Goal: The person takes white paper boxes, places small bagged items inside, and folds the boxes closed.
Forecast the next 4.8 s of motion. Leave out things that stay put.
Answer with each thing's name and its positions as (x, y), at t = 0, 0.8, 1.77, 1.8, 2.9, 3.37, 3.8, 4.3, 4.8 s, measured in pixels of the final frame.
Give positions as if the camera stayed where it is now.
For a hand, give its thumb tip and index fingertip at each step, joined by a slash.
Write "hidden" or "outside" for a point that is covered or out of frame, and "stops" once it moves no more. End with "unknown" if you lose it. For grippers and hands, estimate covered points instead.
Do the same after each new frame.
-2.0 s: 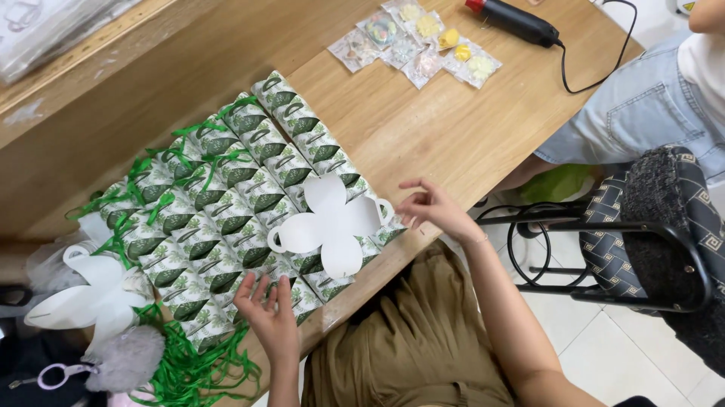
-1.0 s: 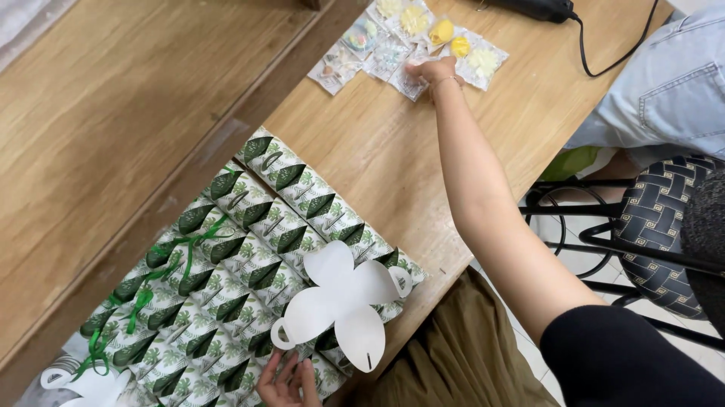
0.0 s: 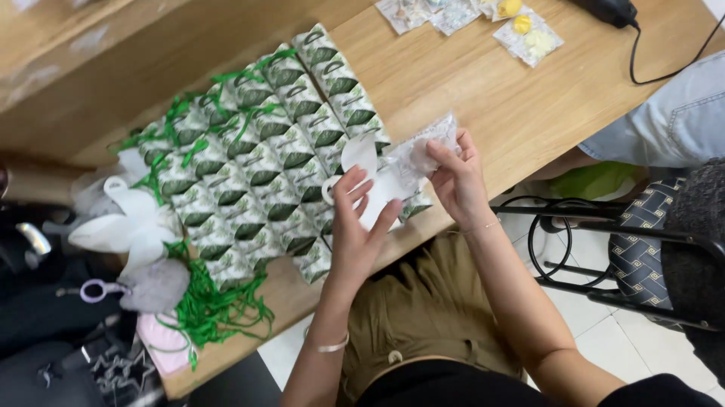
white petal-shaped paper box with green leaf print: (372, 184) (372, 184) (372, 184) (372, 184) (374, 180) (374, 176) (385, 207) (379, 215) (367, 209)
small clear bag with pink item: (424, 153) (378, 222) (369, 231) (370, 231) (450, 186) (434, 192) (382, 212) (372, 214) (359, 207)
left hand: (396, 204)/(360, 171) (351, 218)/(361, 219) (336, 217)/(343, 231) (335, 217)/(345, 227) (366, 194)/(321, 183) (363, 193)/(342, 178) (368, 228)/(347, 200) (375, 222)/(366, 205) (361, 218)/(348, 202)
right hand: (438, 140)/(445, 131) (417, 188)/(414, 201) (395, 208)/(391, 217) (395, 207)/(391, 215) (462, 184)/(457, 173) (445, 193)/(443, 182) (390, 216)/(390, 196) (377, 223)/(404, 198) (414, 207)/(420, 168)

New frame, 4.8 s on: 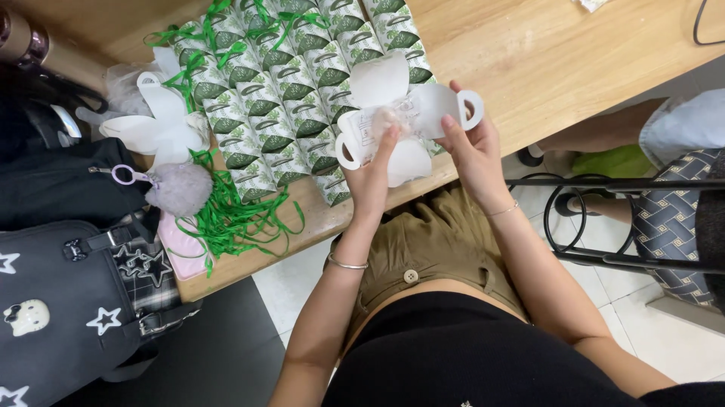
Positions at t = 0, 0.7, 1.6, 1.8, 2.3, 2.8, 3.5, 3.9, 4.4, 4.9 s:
white petal-shaped paper box with green leaf print: (399, 122) (381, 127) (411, 150) (413, 151) (410, 146) (410, 148) (410, 144) (410, 142) (417, 135) (407, 141)
left hand: (391, 132)/(380, 118) (406, 149)/(348, 112) (366, 144)/(383, 128) (381, 148)/(388, 138) (388, 147)/(401, 145) (411, 154)/(412, 138) (403, 149)/(398, 146) (388, 144)/(382, 141) (389, 145)/(351, 113) (378, 150)/(363, 102)
right hand: (446, 121)/(456, 87) (403, 153)/(399, 115) (430, 140)/(422, 128) (429, 142)/(427, 135) (430, 151)/(419, 136) (430, 151)/(421, 136) (415, 157)/(412, 138) (436, 143)/(452, 92) (450, 132)/(458, 92) (432, 157)/(435, 98)

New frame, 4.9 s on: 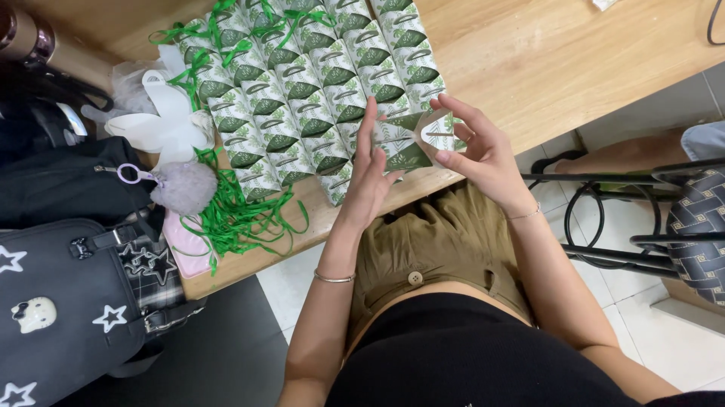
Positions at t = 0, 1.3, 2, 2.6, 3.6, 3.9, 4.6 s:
white petal-shaped paper box with green leaf print: (412, 140) (394, 153) (330, 212) (296, 193) (292, 183) stops
white petal-shaped paper box with green leaf print: (165, 127) (165, 127) (165, 127) (165, 127) (165, 127) (152, 108) (174, 71)
left hand: (383, 149)/(368, 100) (389, 155)/(392, 121) (313, 213)/(293, 187) (299, 221)/(282, 208) (197, 160)/(179, 158) (187, 100)/(168, 99) (218, 107)/(214, 113)
right hand: (437, 157)/(441, 97) (402, 171)/(392, 149) (340, 206)/(340, 199) (300, 196)/(297, 191) (305, 180)/(301, 170) (326, 174)/(323, 170) (320, 154)/(320, 147)

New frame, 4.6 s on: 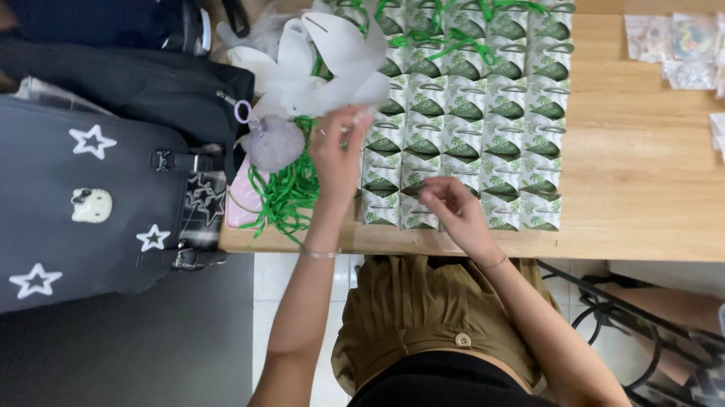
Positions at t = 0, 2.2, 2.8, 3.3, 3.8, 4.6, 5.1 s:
white petal-shaped paper box with green leaf print: (346, 70) hidden hidden (507, 177) (514, 224) (507, 235) (503, 244)
small clear bag with pale yellow flower: outside outside (723, 132) (696, 188) (544, 216) (518, 225) hidden
right hand: (424, 198)/(424, 190) (698, 129)/outside (683, 139)/(724, 138) (662, 194)/(678, 185) (508, 221)/(523, 193) (553, 208)/(551, 196) (511, 287)/(516, 229)

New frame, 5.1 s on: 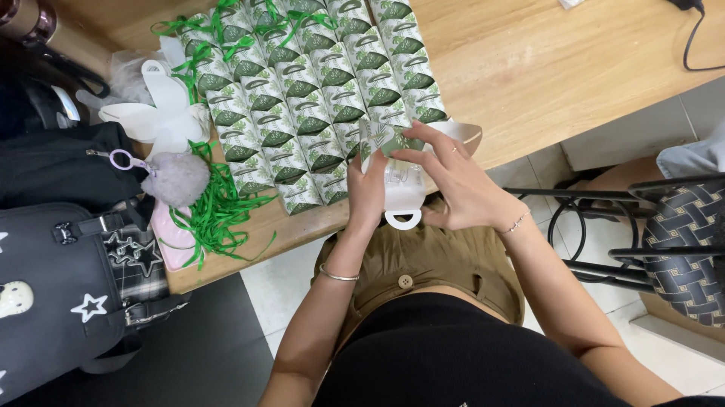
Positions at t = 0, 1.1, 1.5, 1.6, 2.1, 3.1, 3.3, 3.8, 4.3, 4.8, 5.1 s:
white petal-shaped paper box with green leaf print: (406, 172) (417, 157) (422, 157) (423, 156) (417, 160) (413, 148) (403, 155) (412, 160) (407, 161) (399, 165) (395, 170)
left hand: (381, 150)/(387, 148) (376, 152)/(371, 121) (402, 163)/(401, 132) (407, 166)/(405, 134) (408, 164)/(400, 159) (401, 167)/(363, 126) (391, 166)/(367, 132) (393, 164)/(370, 129) (388, 155)/(378, 123) (393, 161)/(375, 125) (385, 168)/(368, 132)
right hand: (421, 206)/(395, 152) (436, 144)/(436, 133) (430, 150)/(430, 138) (432, 150)/(432, 137) (423, 164)/(414, 141) (427, 158)/(427, 146) (435, 161)/(430, 150) (453, 164)/(451, 114) (421, 180)/(420, 133) (407, 187)/(400, 156) (400, 192)/(392, 159)

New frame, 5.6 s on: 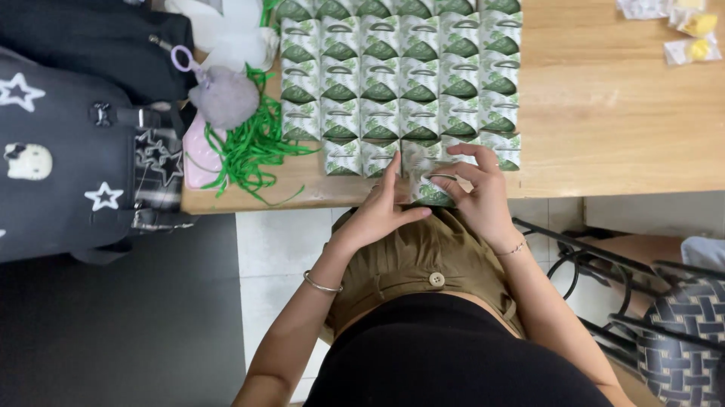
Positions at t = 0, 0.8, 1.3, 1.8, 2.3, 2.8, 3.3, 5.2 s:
white petal-shaped paper box with green leaf print: (432, 184) (307, 179) (309, 153) (318, 164) (318, 164) (318, 164) (318, 164) hidden
white petal-shaped paper box with green leaf print: (232, 34) (232, 34) (232, 34) (232, 34) (252, 29) (279, 9) (462, 131) hidden
small clear bag with bright yellow item: (694, 51) (694, 51) (694, 51) (694, 51) (694, 51) (694, 51) (694, 51) (665, 69)
left hand: (424, 209)/(394, 149) (297, 185)/(282, 158) (302, 178)/(281, 164) (275, 95)/(262, 88) (278, 36)/(278, 40) (291, 34)/(286, 38) (448, 202)/(452, 187) unknown
right hand: (436, 182)/(437, 171) (319, 192)/(300, 184) (308, 164)/(303, 158) (329, 163)/(324, 149) (385, 170)/(381, 163) (387, 167)/(385, 160) (471, 137)/(467, 127) (657, 65)/(684, 77)

